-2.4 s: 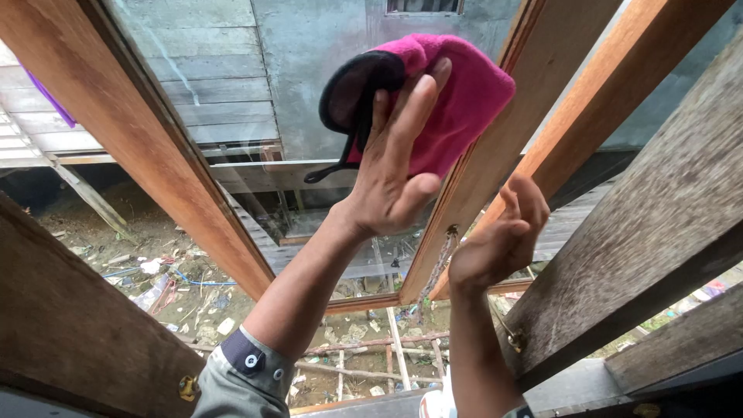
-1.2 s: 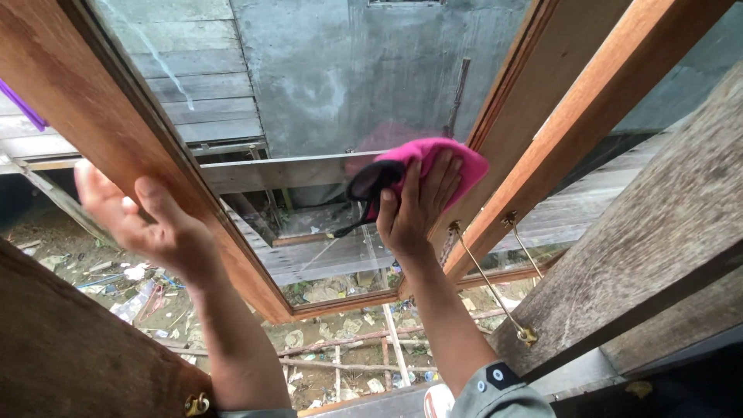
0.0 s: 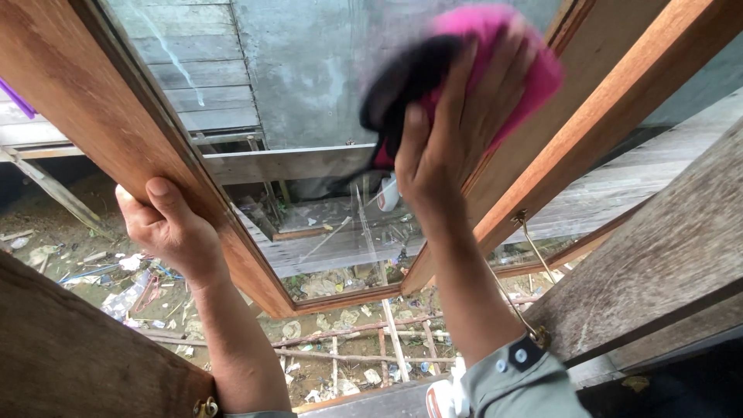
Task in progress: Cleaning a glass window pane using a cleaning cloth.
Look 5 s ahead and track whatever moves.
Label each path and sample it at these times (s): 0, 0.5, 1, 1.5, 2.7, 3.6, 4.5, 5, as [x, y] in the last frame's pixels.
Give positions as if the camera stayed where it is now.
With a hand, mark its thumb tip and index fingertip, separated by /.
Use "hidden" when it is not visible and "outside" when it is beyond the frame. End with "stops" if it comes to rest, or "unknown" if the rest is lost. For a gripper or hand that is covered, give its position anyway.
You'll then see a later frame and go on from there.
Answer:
pink cleaning mitt with black trim: [464, 87] [437, 136] [423, 195] [462, 71] [434, 156] [446, 118] [417, 204] [440, 138]
right hand: [418, 111]/[472, 46] [402, 154]/[444, 105] [398, 201]/[432, 165] [418, 96]/[474, 26] [401, 170]/[441, 124] [409, 138]/[458, 80] [393, 214]/[424, 179] [407, 153]/[451, 105]

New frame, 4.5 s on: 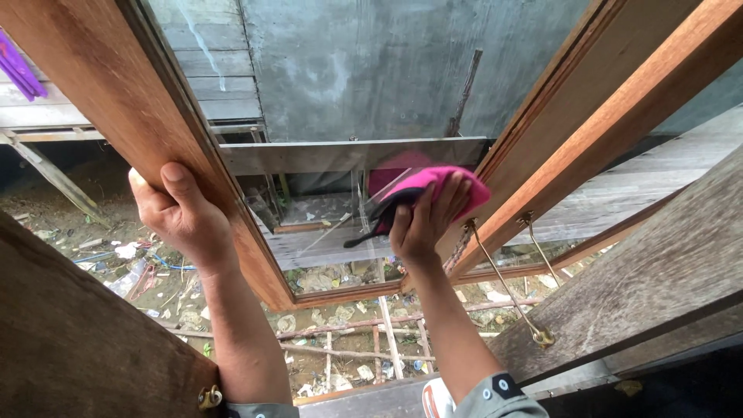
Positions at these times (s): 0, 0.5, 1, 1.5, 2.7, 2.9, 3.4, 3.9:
pink cleaning mitt with black trim: [431, 199] [462, 132] [454, 78] [374, 205] [361, 202] [362, 198] [352, 212] [374, 137]
left hand: [169, 174]/[175, 167] [165, 174]/[174, 164] [166, 169]/[170, 159] [163, 170]/[163, 157] stops
right hand: [407, 208]/[440, 174] [427, 146]/[475, 99] [409, 95]/[457, 27] [348, 215]/[358, 183] [332, 218]/[343, 184] [335, 207]/[343, 174] [329, 225]/[332, 197] [336, 155]/[360, 104]

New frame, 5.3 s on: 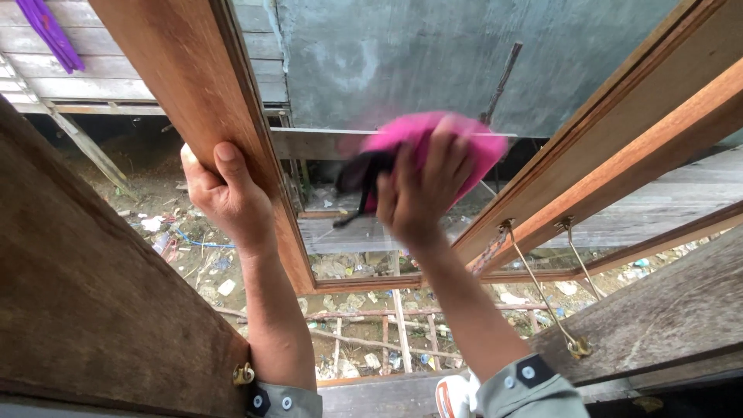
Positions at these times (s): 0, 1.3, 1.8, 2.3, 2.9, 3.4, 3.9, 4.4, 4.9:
pink cleaning mitt with black trim: [424, 160] [417, 128] [422, 122] [367, 165] [328, 208] [328, 147] [340, 123] [329, 227] [333, 188]
left hand: [221, 147]/[219, 136] [214, 150]/[215, 138] [217, 150]/[212, 135] [200, 153]/[207, 130] [170, 176]/[203, 129] [168, 178]/[205, 131] [164, 179]/[205, 132] [166, 180]/[206, 132] [171, 170]/[200, 128]
right hand: [385, 177]/[409, 136] [374, 149]/[404, 94] [377, 141]/[401, 86] [335, 182]/[335, 142] [308, 216]/[289, 200] [294, 165]/[288, 128] [299, 137]/[296, 95] [311, 237]/[296, 221] [306, 206]/[301, 173]

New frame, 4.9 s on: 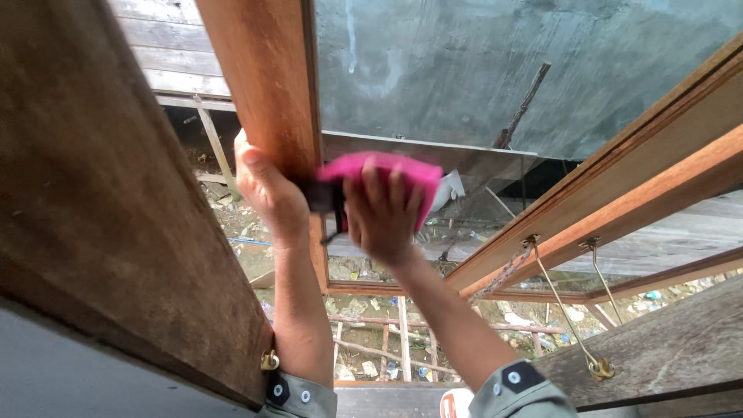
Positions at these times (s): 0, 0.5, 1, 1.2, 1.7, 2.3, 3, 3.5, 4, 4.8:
pink cleaning mitt with black trim: [374, 190] [418, 104] [374, 187] [407, 109] [386, 151] [372, 214] [373, 204] [371, 230] [415, 174] [451, 256]
left hand: [243, 158]/[264, 123] [251, 154]/[274, 125] [249, 155]/[268, 122] [250, 158]/[272, 127] [249, 157]/[269, 128] [247, 154]/[270, 124] [251, 157]/[273, 129] [255, 156]/[276, 133] [255, 156]/[277, 134] [251, 160]/[272, 148]
right hand: [347, 205]/[346, 174] [366, 122]/[383, 68] [348, 199]/[343, 171] [363, 120]/[367, 77] [354, 158]/[348, 126] [349, 221]/[336, 204] [355, 212]/[345, 190] [351, 235]/[352, 223] [389, 186]/[396, 173] [453, 260]/[466, 255]

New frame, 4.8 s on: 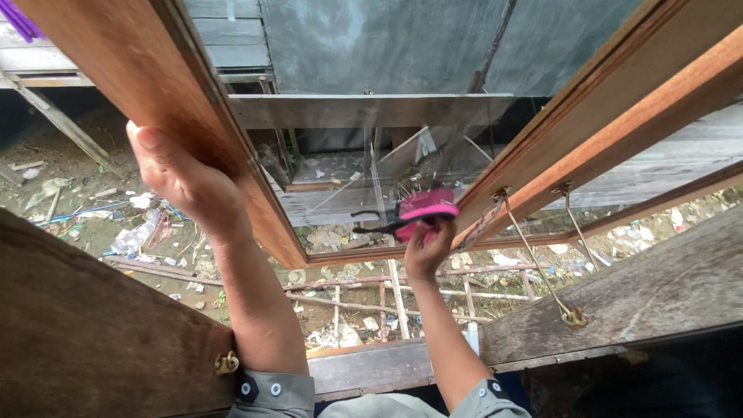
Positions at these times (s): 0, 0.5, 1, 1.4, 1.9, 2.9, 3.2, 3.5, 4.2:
pink cleaning mitt with black trim: [420, 218] [454, 198] [455, 199] [424, 230] [447, 205] [416, 237] [453, 195] [431, 226] [440, 210]
left hand: [142, 143]/[181, 124] [158, 151]/[177, 117] [157, 150]/[178, 121] [157, 153]/[170, 113] [152, 150]/[185, 136] [146, 156]/[131, 120] [152, 151]/[175, 122] [152, 147]/[185, 135] [152, 149]/[171, 123]
right hand: [422, 223]/[436, 216] [455, 198]/[471, 189] [458, 197]/[463, 191] [427, 230]/[434, 225] [451, 204]/[462, 196] [415, 237]/[424, 234] [458, 196]/[474, 182] [435, 226]/[446, 220] [445, 208]/[451, 201]

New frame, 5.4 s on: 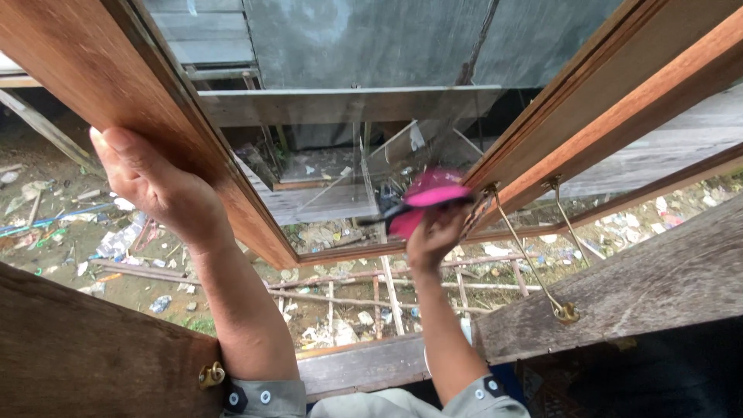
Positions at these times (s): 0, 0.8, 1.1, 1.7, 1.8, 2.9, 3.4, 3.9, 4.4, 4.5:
pink cleaning mitt with black trim: [430, 207] [424, 209] [437, 189] [440, 183] [440, 182] [406, 231] [405, 204] [412, 178] [397, 220] [410, 197]
right hand: [433, 201]/[449, 191] [430, 205]/[438, 197] [443, 190]/[471, 176] [442, 180]/[454, 171] [443, 185]/[459, 175] [406, 228]/[415, 225] [409, 203]/[425, 195] [417, 176]/[434, 165] [396, 215]/[420, 202] [407, 196]/[431, 182]

